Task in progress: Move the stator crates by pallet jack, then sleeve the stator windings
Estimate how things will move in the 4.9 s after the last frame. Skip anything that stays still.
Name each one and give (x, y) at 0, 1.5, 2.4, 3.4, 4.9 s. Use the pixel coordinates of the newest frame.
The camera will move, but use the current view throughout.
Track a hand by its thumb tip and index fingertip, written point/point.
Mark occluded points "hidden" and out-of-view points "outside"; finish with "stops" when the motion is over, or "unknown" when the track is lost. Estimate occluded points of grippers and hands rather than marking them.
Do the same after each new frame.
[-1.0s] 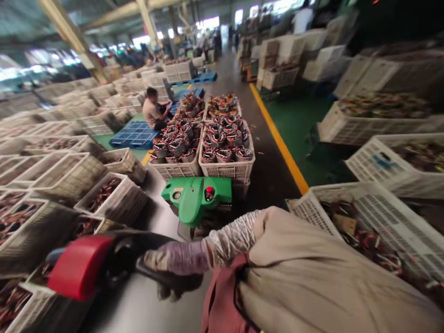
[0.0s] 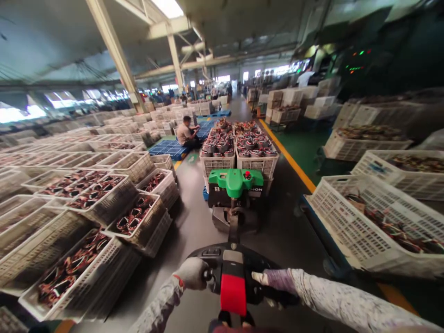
green electric pallet jack: (235, 190) (235, 216) (238, 256) (262, 247) (212, 162)
pallet load of white stator crates: (238, 148) (243, 167) (246, 191) (278, 181) (225, 134)
left hand: (202, 280)/(207, 279) (181, 310)/(184, 304) outside outside (194, 209)/(197, 209)
right hand: (246, 268)/(263, 298) (241, 290)/(258, 329) outside outside (224, 193)/(231, 202)

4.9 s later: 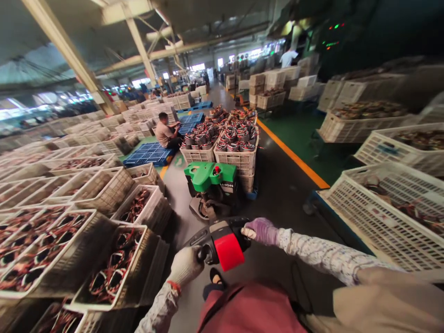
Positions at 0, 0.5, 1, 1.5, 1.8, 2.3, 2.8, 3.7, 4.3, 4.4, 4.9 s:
green electric pallet jack: (211, 183) (198, 166) (196, 155) (197, 144) (197, 136) (201, 126) (203, 121) (212, 112) (218, 108) (219, 107) (223, 104)
pallet load of white stator crates: (223, 142) (210, 132) (207, 126) (209, 120) (209, 114) (214, 108) (214, 103) (222, 97) (228, 94) (230, 93) (232, 91)
left hand: (200, 264)/(203, 260) (189, 221)/(193, 220) (183, 200)/(187, 200) (180, 180)/(182, 181) (179, 166)/(182, 167) (180, 151)/(183, 152) (185, 141)/(188, 143) (191, 128)/(193, 130) (197, 124)/(198, 125) (198, 123)/(199, 124) (202, 118)/(204, 119)
right hand: (238, 231)/(248, 238) (222, 197)/(233, 208) (214, 183)/(220, 193) (204, 171)/(208, 178) (200, 159)/(204, 165) (197, 146)/(200, 151) (201, 137)/(203, 143) (203, 127)/(205, 132) (207, 122)/(209, 126) (208, 121)/(209, 125) (211, 116)/(212, 120)

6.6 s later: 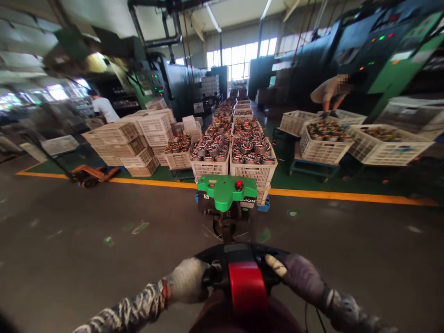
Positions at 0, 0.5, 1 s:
green electric pallet jack: (226, 197) (218, 193) (221, 179)
pallet load of white stator crates: (233, 153) (224, 151) (227, 143)
left hand: (202, 295)/(206, 291) (199, 278)/(205, 272) (196, 248)/(200, 245)
right hand: (263, 255)/(267, 272) (259, 241)/(263, 256) (243, 223)/(251, 239)

